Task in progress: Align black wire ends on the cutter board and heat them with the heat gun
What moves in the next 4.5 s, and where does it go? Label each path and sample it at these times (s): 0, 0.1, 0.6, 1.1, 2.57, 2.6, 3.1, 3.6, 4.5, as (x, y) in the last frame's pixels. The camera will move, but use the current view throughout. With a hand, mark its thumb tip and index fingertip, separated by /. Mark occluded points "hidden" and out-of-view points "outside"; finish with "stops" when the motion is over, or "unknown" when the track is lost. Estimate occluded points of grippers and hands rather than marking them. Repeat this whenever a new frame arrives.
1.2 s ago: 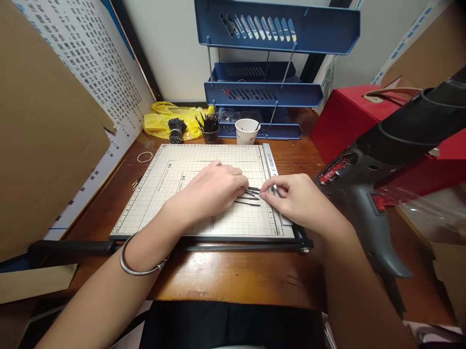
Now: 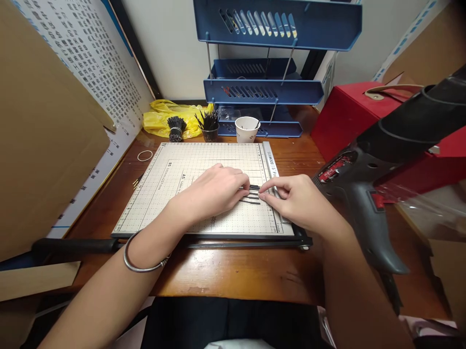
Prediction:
left hand: (247, 191)/(243, 193) (247, 190)/(243, 193) (247, 189)/(242, 191) (252, 195)/(247, 182) (242, 184)/(245, 189) (242, 184)/(246, 189) (247, 187)/(249, 188) (247, 191)/(247, 192) (248, 191)/(249, 192)

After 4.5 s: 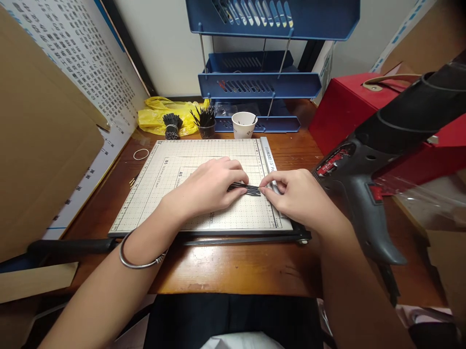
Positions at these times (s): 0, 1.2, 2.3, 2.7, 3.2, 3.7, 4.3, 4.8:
small bunch of black wires: (247, 189) (246, 190) (251, 186) (251, 186) (252, 186) (264, 189) stops
left hand: (246, 187)/(246, 188) (242, 191)/(242, 188) (244, 183)/(245, 185) (262, 208)/(251, 175) (271, 223)/(250, 179) (294, 240)/(268, 188) (299, 244)/(261, 186) (298, 247)/(267, 188)
right hand: (266, 189)/(260, 191) (267, 188)/(265, 192) (266, 186)/(261, 187) (269, 184)/(265, 182) (277, 199)/(271, 185) (284, 202)/(281, 185) (285, 202)/(279, 187) (278, 203)/(271, 189)

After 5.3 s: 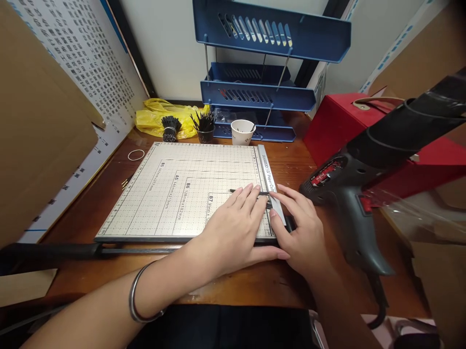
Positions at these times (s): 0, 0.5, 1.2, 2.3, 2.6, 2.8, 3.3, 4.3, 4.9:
left hand: (294, 261)/(265, 196) (293, 256)/(255, 195) (284, 232)/(249, 193) (291, 255)/(264, 196) (292, 257)/(267, 196) (289, 253)/(264, 195) (289, 255)/(261, 195) (275, 261)/(262, 204) (277, 262)/(266, 203)
right hand: (274, 210)/(269, 194) (272, 213)/(265, 210) (271, 211)/(265, 206) (275, 209)/(273, 200) (275, 209)/(271, 202) (274, 209)/(268, 205) (269, 214)/(264, 197) (266, 220)/(263, 198) (266, 219)/(262, 196)

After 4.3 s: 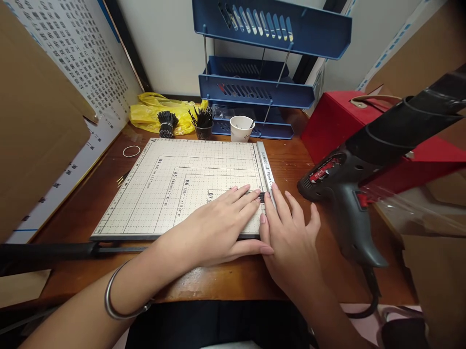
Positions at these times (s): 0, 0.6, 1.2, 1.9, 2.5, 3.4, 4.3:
small bunch of black wires: (260, 197) (259, 198) (258, 196) (258, 197) (252, 195) (250, 194) (257, 195)
left hand: (277, 256)/(262, 200) (278, 257)/(265, 199) (271, 238)/(257, 195) (273, 234)/(259, 194) (276, 241)/(260, 199) (275, 241)/(262, 201) (274, 231)/(259, 201)

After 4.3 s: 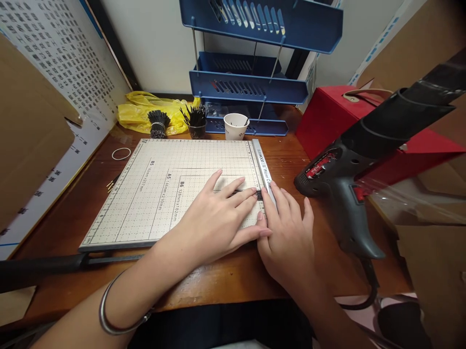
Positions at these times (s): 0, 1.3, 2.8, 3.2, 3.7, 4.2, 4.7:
left hand: (274, 231)/(257, 200) (277, 229)/(259, 204) (269, 218)/(260, 189) (274, 219)/(260, 187) (287, 203)/(267, 188) (285, 210)/(267, 189) (277, 228)/(258, 190)
right hand: (263, 214)/(261, 191) (265, 213)/(280, 181) (261, 213)/(259, 190) stops

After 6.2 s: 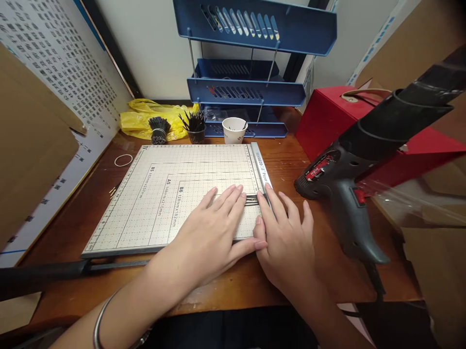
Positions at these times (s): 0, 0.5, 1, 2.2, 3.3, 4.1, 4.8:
small bunch of black wires: (250, 200) (244, 201) hidden (245, 199) (246, 199) (246, 201) (235, 201)
left hand: (269, 246)/(247, 194) (279, 256)/(258, 200) (281, 259)/(261, 201) (278, 254)/(261, 204) (275, 252)/(259, 202) (281, 261)/(258, 203) (238, 225)/(226, 192)
right hand: (262, 216)/(257, 193) (261, 217)/(258, 195) (262, 217)/(257, 194) (262, 216)/(257, 195) (261, 217)/(257, 198) (261, 219)/(254, 194) (250, 217)/(252, 194)

